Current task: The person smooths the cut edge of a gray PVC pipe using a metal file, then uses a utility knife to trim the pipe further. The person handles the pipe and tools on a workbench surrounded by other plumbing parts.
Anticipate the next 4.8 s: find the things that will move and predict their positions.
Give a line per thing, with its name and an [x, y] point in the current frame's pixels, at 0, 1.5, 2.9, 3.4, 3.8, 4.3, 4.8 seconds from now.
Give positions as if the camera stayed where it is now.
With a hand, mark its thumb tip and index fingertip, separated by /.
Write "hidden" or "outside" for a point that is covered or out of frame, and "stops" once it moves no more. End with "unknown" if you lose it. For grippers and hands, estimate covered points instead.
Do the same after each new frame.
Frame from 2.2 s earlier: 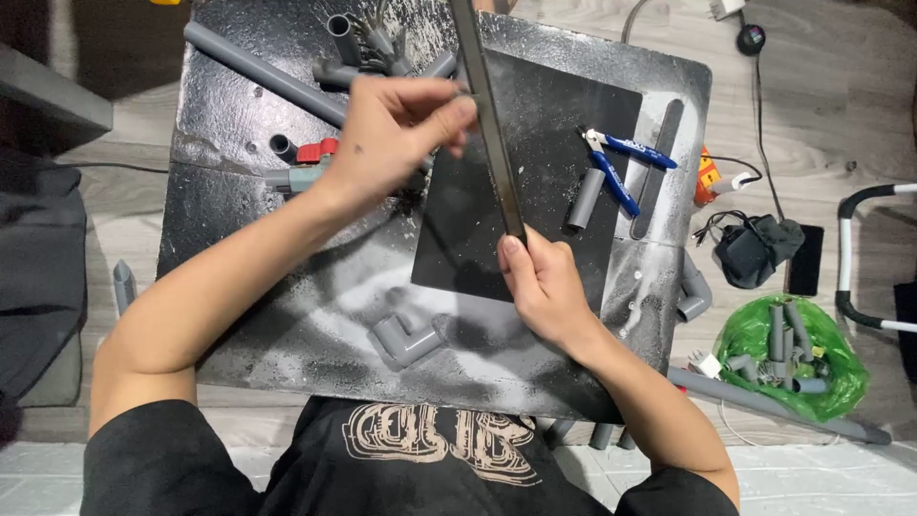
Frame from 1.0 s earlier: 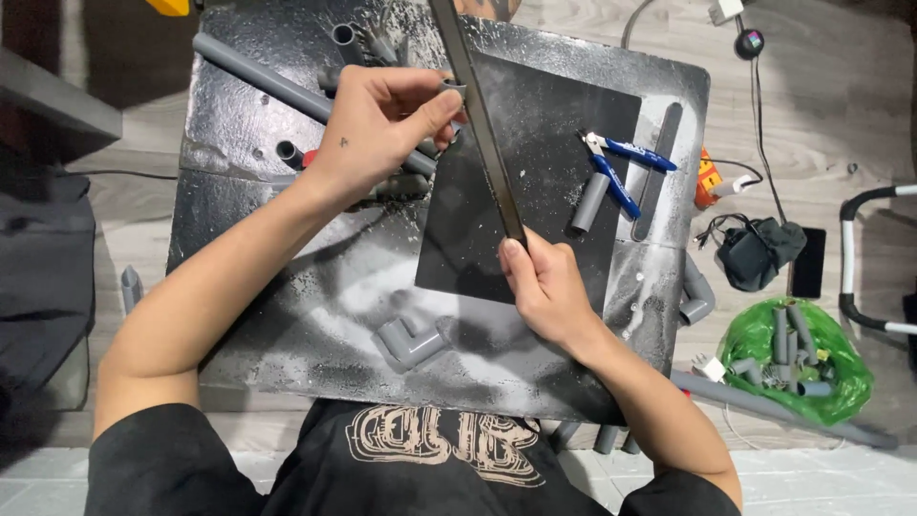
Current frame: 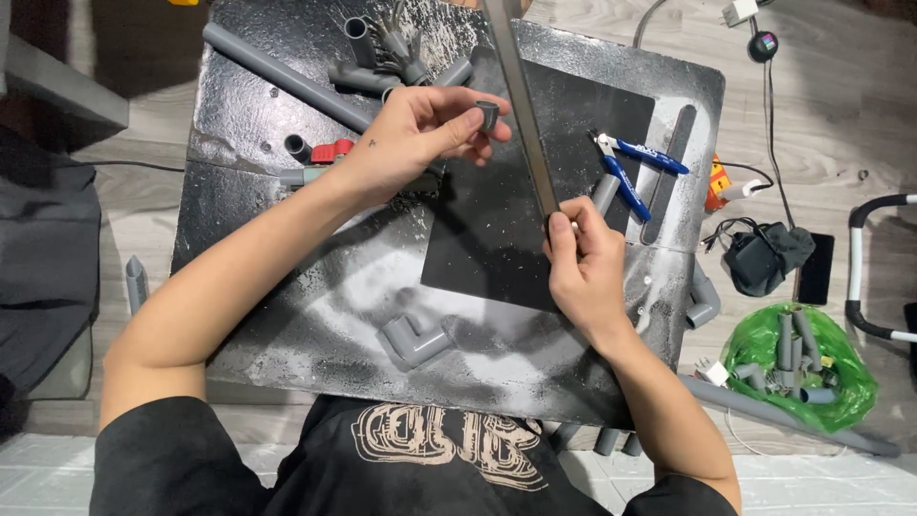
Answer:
long flat dark metal file: [523, 107] [508, 113] [494, 108] [504, 111] stops
short gray PVC pipe piece: [486, 115] [483, 106] [471, 98] [493, 128] [476, 85] [499, 138] [502, 154]
left hand: [481, 121]/[505, 111] [484, 123]/[495, 99] [475, 118]/[481, 87] [504, 135]/[510, 119] [481, 103]/[492, 81] [515, 147]/[517, 130] [515, 163]/[516, 150]
right hand: [555, 219]/[550, 233] [544, 230]/[547, 214] [533, 233]/[519, 238] [535, 223]/[514, 242] [527, 242]/[514, 251] [535, 229]/[515, 248] [532, 223]/[513, 244]

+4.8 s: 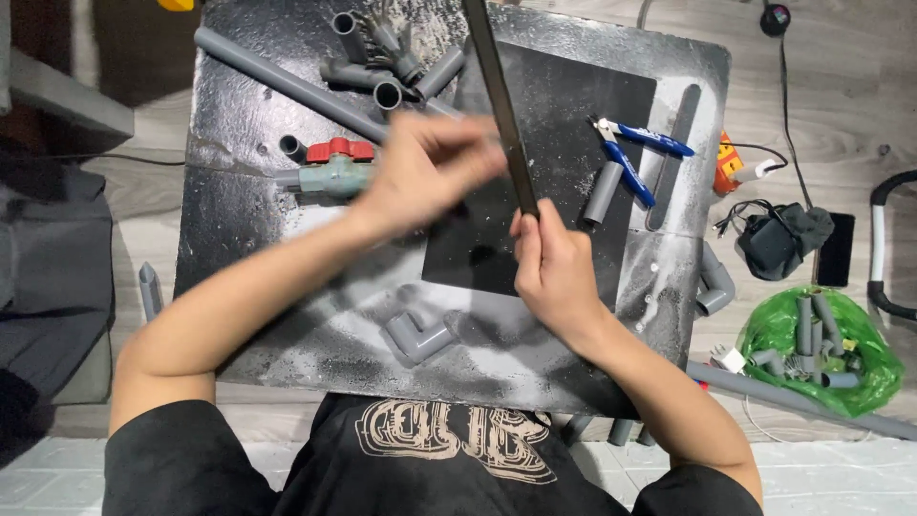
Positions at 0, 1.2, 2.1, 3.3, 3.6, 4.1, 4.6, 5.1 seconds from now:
long flat dark metal file: [500, 103] [508, 101] [503, 98] [514, 103] [511, 105] [494, 103] [507, 99] [502, 85]
short gray PVC pipe piece: [496, 145] [500, 139] [487, 107] [497, 130] [497, 131] [485, 117] [500, 133] [495, 118]
left hand: [509, 154]/[510, 141] [515, 152]/[517, 143] [503, 128]/[505, 136] [491, 126]/[512, 115] [493, 131]/[510, 113] [489, 119]/[498, 100] [511, 142]/[510, 121] [501, 128]/[505, 116]
right hand: [530, 215]/[511, 237] [529, 211]/[510, 234] [527, 219]/[507, 241] [545, 206]/[536, 205] [527, 213]/[522, 211] [522, 223]/[500, 240] [524, 216]/[504, 241] [525, 210]/[507, 237]

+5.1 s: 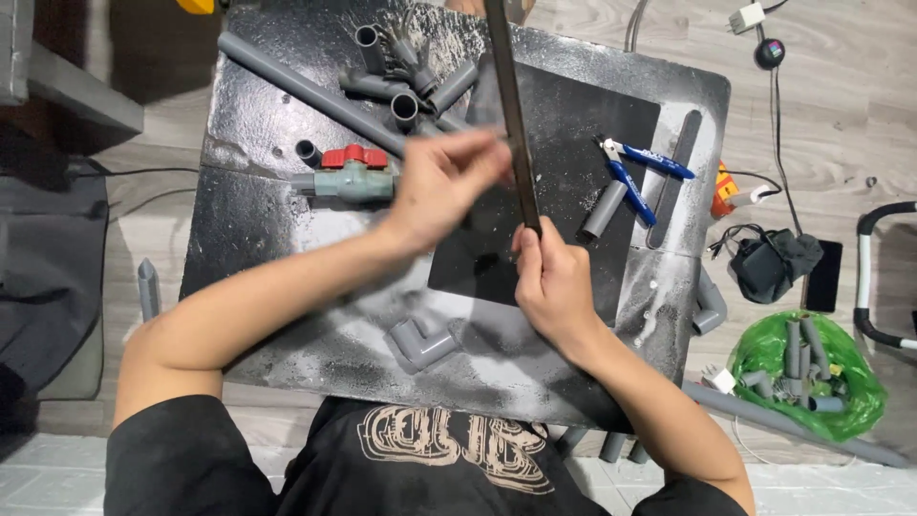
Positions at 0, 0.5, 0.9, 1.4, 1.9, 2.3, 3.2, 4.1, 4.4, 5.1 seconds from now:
long flat dark metal file: [512, 112] [506, 99] [496, 114] [492, 116] [506, 105] [509, 106] [506, 99] [515, 94] [539, 88] [525, 88]
short gray PVC pipe piece: [504, 142] [502, 150] [495, 155] [493, 157] [508, 158] [508, 156] [506, 149] [524, 205] [526, 201] [523, 183]
left hand: [510, 152]/[514, 140] [510, 155]/[513, 140] [499, 161]/[508, 148] [491, 162]/[504, 153] [511, 169]/[512, 163] [510, 166]/[513, 156] [510, 161]/[511, 146] [531, 212]/[520, 208] [531, 215]/[529, 198] [527, 192]/[531, 175]

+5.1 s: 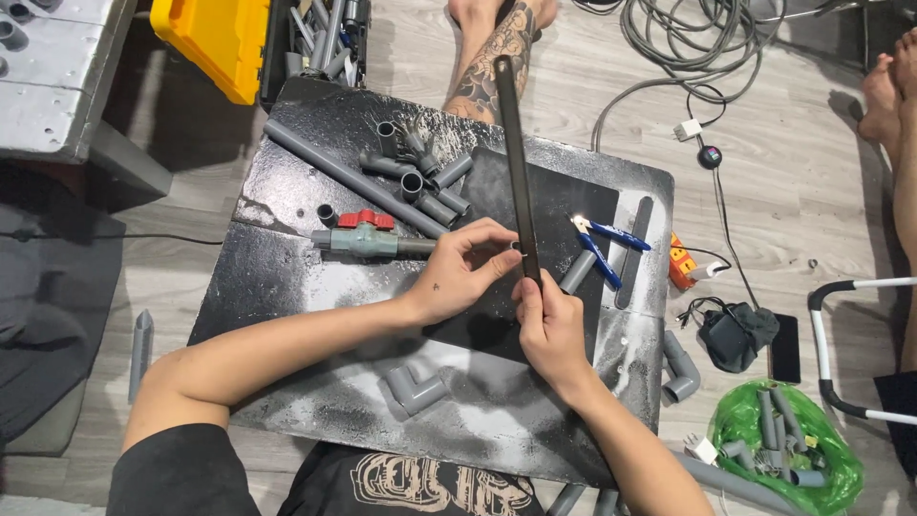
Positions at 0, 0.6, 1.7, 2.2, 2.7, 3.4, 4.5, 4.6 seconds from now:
long flat dark metal file: [519, 172] [496, 185] [488, 185] [490, 187] [490, 188] [490, 183] [491, 188] [506, 173]
short gray PVC pipe piece: [517, 248] [495, 206] [492, 211] [491, 211] [489, 212] [490, 209] [476, 169] [505, 221]
left hand: [520, 255]/[524, 241] [494, 208]/[504, 204] [496, 215]/[500, 213] [493, 216]/[501, 212] [494, 217]/[505, 206] [493, 213]/[502, 210] [482, 174]/[488, 169] [513, 231]/[512, 222]

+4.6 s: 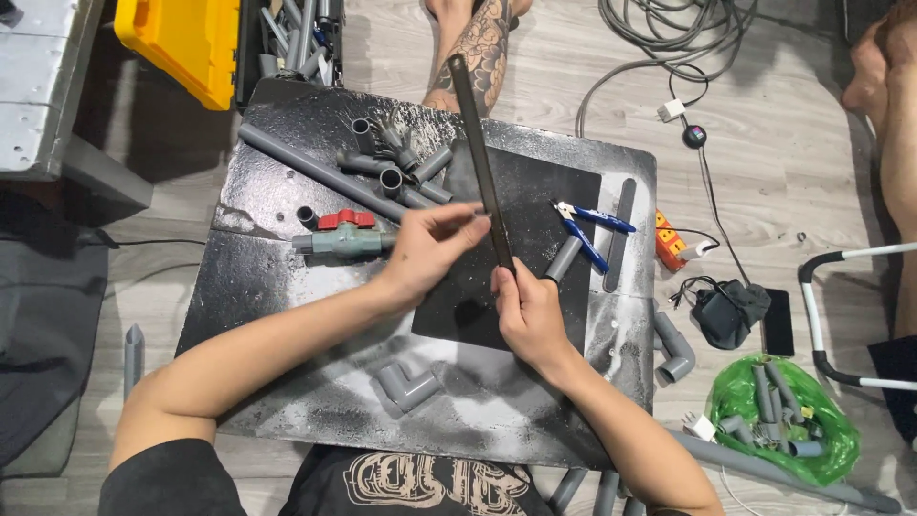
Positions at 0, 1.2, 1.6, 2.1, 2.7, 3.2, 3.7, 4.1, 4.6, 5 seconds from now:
long flat dark metal file: [481, 165] [477, 175] [481, 173] [475, 182] [472, 178] [475, 176] [502, 156] [488, 175] [506, 151] [498, 170]
short gray PVC pipe piece: [483, 214] [464, 176] [464, 179] [457, 171] [462, 177] [463, 176] [504, 253] [478, 198] [483, 216] [489, 213]
left hand: [491, 223]/[490, 213] [461, 175]/[470, 165] [459, 173]/[471, 160] [461, 174]/[474, 155] [469, 181]/[471, 159] [473, 186]/[470, 167] [511, 266]/[512, 245] [485, 204]/[486, 189] [483, 235]/[492, 210] [488, 232]/[498, 214]
right hand: [505, 266]/[491, 294] [501, 276]/[490, 305] [505, 278]/[492, 303] [501, 282]/[490, 306] [497, 281]/[485, 307] [497, 285]/[484, 310] [513, 266]/[495, 293] [500, 283]/[487, 310] [511, 271]/[502, 292] [508, 285]/[498, 303]

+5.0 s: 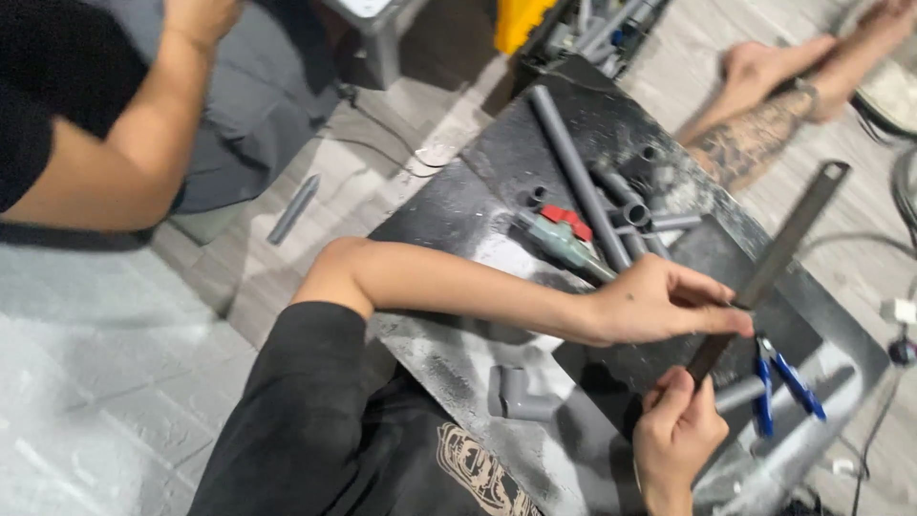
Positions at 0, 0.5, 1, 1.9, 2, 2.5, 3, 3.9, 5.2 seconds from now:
long flat dark metal file: [764, 275] [772, 284] [756, 277] [721, 279] [720, 279] [695, 278] [700, 274] [712, 266] [713, 265]
short gray PVC pipe piece: [741, 311] [749, 330] [718, 313] [700, 307] stops
left hand: [733, 329]/[742, 317] [760, 343]/[758, 317] [724, 319]/[734, 307] [704, 314]/[722, 310] [704, 315]/[722, 310] [707, 320]/[722, 314] [705, 311]/[716, 315] stops
right hand: [685, 378]/[659, 385] [709, 385]/[676, 391] [719, 385]/[690, 385] [689, 368]/[671, 373] [685, 366]/[672, 372] [692, 365]/[683, 368] [693, 363]/[685, 364] [705, 361]/[689, 367] [703, 362]/[687, 366]

